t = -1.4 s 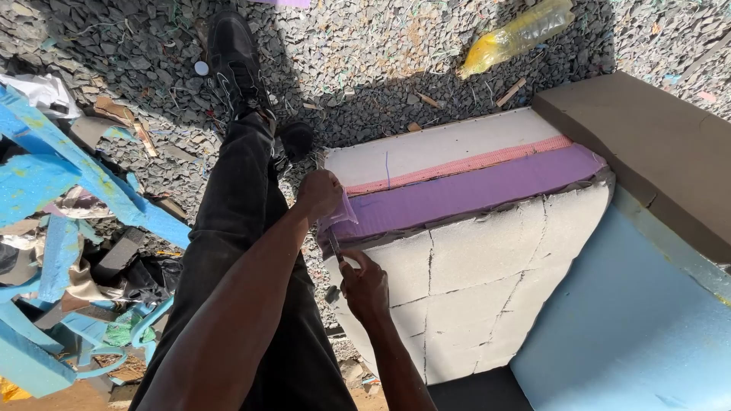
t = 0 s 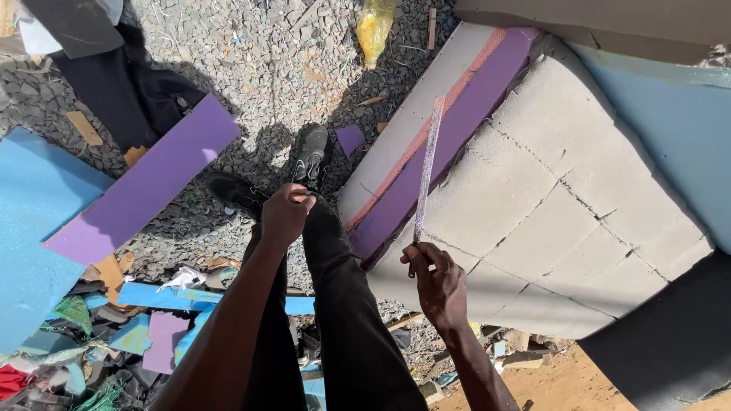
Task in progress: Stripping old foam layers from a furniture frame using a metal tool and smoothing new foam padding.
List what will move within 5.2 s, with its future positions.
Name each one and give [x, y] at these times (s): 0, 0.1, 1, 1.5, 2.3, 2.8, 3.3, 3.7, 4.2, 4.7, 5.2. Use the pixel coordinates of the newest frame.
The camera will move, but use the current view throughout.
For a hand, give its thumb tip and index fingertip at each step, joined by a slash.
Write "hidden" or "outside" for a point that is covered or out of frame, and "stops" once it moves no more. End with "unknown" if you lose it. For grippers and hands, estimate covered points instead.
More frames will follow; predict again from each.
long thin metal saw blade: [428, 171] [424, 165] [373, 250] [376, 243] [380, 238] [378, 234] [375, 234] [372, 234] [362, 245] [345, 271] [332, 334]
small purple foam scrap: hidden hidden hidden hidden hidden hidden hidden hidden [350, 244] [323, 178] [318, 167]
left hand: [311, 196]/[303, 190] [314, 192]/[307, 186] [347, 250]/[352, 251] [362, 252]/[362, 255] [363, 252]/[361, 252] [361, 250]/[359, 253] [357, 251]/[356, 253] [354, 248]/[354, 249] [346, 245]/[348, 244] [312, 243]/[309, 209] [296, 270]/[299, 257]
right hand: [410, 248]/[406, 255] [418, 244]/[413, 250] [349, 299]/[338, 305] [349, 287]/[336, 295] [350, 282]/[337, 289] [345, 285]/[331, 294] [342, 289]/[331, 297] [342, 289]/[329, 298] [331, 295]/[323, 307] [307, 348]/[306, 359] [333, 385]/[320, 389]

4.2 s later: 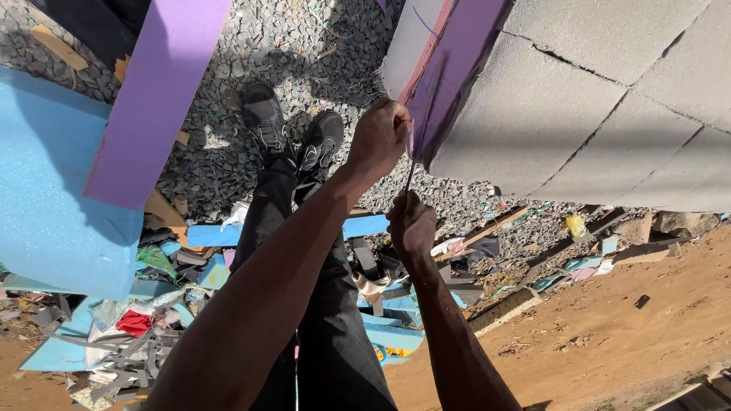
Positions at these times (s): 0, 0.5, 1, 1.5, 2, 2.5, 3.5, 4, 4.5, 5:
long thin metal saw blade: [425, 123] [408, 164] [407, 244] [407, 232] [472, 266] [461, 274] [511, 264] [563, 254] [644, 271] [667, 211]
small purple foam scrap: [409, 137] [355, 53] [345, 38] [345, 38] hidden hidden hidden hidden hidden hidden
left hand: [402, 125]/[405, 123] [355, 133]/[341, 85] [343, 173]/[343, 156] [366, 192]/[370, 184] [566, 214]/[572, 202] [539, 143]/[561, 129] [526, 135]/[534, 114] [488, 127]/[490, 86] unknown
right hand: [396, 199]/[389, 216] [379, 266]/[381, 280] [421, 305]/[405, 311] [422, 274]/[411, 281] [465, 297]/[453, 303] [449, 295]/[437, 298] [502, 284]/[487, 274] [551, 274]/[540, 268] [647, 274]/[645, 268] [674, 211]/[669, 203]

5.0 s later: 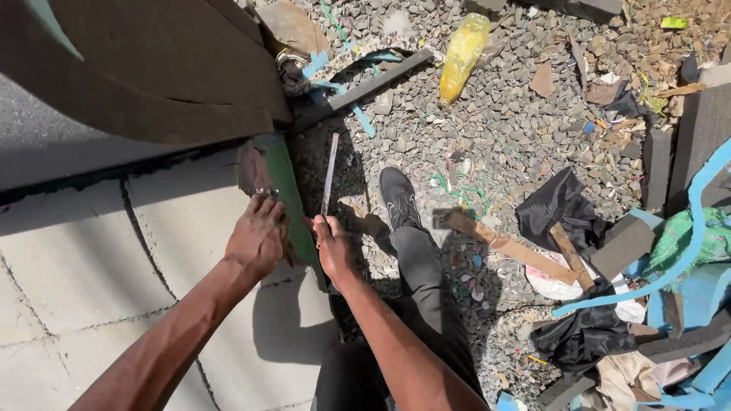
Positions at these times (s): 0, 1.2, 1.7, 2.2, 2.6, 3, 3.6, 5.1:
long thin metal saw blade: [330, 177] [287, 163] [349, 198] [393, 238] [432, 378] outside outside outside
left hand: [286, 235]/[285, 237] [273, 216]/[277, 193] [272, 224]/[270, 187] [349, 377]/[371, 380] [434, 407]/[444, 393] outside outside outside
right hand: [322, 229]/[319, 243] [287, 215]/[298, 208] [348, 230]/[342, 230] [427, 261]/[443, 274] [435, 367]/[455, 366] outside outside outside

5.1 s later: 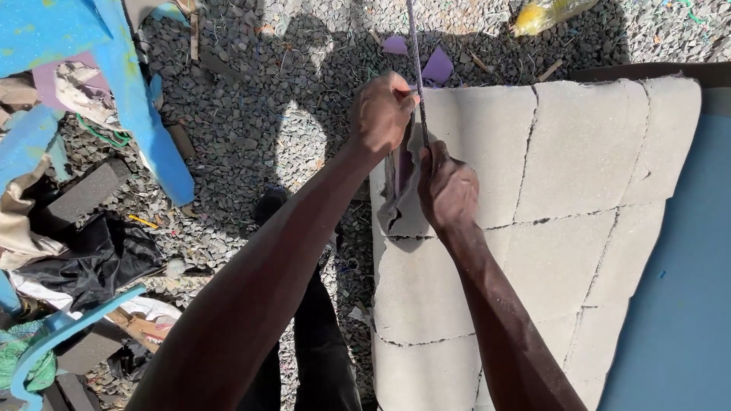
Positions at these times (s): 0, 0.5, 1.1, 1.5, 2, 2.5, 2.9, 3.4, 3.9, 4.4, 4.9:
long thin metal saw blade: [418, 71] [421, 83] [418, 98] [420, 99] [420, 97] [415, 96] [418, 141] [419, 129] [424, 166] [422, 186] [421, 212]
ragged grey foam strip: [407, 160] [407, 176] [408, 183] [409, 183] [410, 180] [406, 174] [410, 173] [410, 177] [414, 176] [411, 177] [409, 172]
left hand: [412, 98]/[412, 94] [411, 102]/[410, 109] [410, 105]/[406, 108] [407, 102]/[405, 101] [404, 102]/[396, 93] [399, 97]/[400, 99] [415, 122]/[400, 124] [422, 157]/[412, 163] [417, 157]/[411, 158] [416, 167]/[414, 162] [406, 169]/[406, 166]
right hand: [427, 153]/[431, 190] [421, 142]/[427, 166] [426, 173]/[430, 170] [427, 162]/[430, 177] [424, 161]/[428, 158] [421, 155]/[421, 172] [425, 214]/[432, 235] [425, 172]/[427, 186] [422, 210]/[429, 227] [425, 215]/[428, 233] [425, 251]/[428, 263]

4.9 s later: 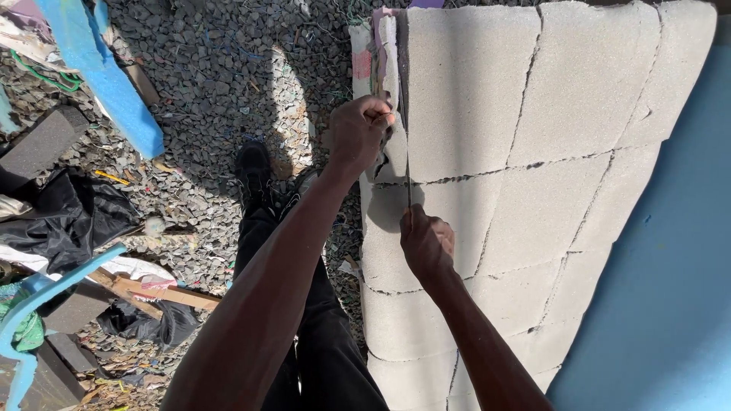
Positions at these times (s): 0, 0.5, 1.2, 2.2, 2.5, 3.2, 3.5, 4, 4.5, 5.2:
long thin metal saw blade: [409, 166] [403, 189] [397, 175] [409, 226] [412, 230] [419, 246] [426, 219] [412, 211] [407, 216] [425, 210]
ragged grey foam strip: [395, 120] [377, 125] [371, 126] [384, 119] [379, 110] [369, 112] [369, 125] [372, 127] [361, 136] [302, 151]
left hand: [392, 117]/[392, 115] [381, 119]/[380, 117] [391, 151]/[383, 150] [401, 148]/[377, 137] [386, 147]/[371, 131] [379, 143]/[378, 138] [393, 157]/[374, 141] [380, 148]/[371, 144] [366, 161]/[366, 162] [330, 172]/[326, 174]
right hand: [413, 206]/[416, 220] [402, 231]/[405, 240] [396, 190]/[401, 185] [412, 247]/[412, 246] [417, 246]/[417, 249] [423, 254]/[428, 264] [429, 228]/[433, 233] [418, 227]/[437, 253] [415, 245]/[424, 244] [424, 226]/[423, 230]

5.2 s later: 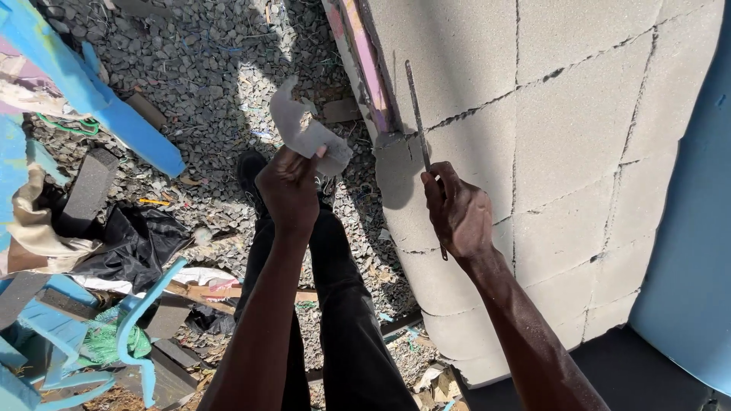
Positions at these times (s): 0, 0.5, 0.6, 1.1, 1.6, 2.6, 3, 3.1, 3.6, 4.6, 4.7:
long thin metal saw blade: [425, 158] [530, 116] [551, 105] [526, 67] [515, 76] [536, 121] [633, 270] [646, 285] [616, 335] [497, 315] [501, 335]
ragged grey foam strip: [306, 130] [171, 117] [171, 117] [171, 117] [171, 117] hidden hidden hidden hidden hidden hidden
left hand: [318, 144]/[314, 147] [433, 119]/[413, 120] [457, 107]/[444, 101] [435, 101]/[426, 93] [445, 107]/[431, 97] unknown
right hand: [427, 175]/[429, 179] [507, 134]/[502, 156] [519, 123]/[512, 147] [499, 102]/[489, 127] [491, 109]/[485, 143] [510, 164]/[482, 168] [596, 295]/[561, 329] [604, 320]/[565, 334] [576, 369]/[561, 368] [461, 382]/[441, 376] [464, 397]/[435, 395]

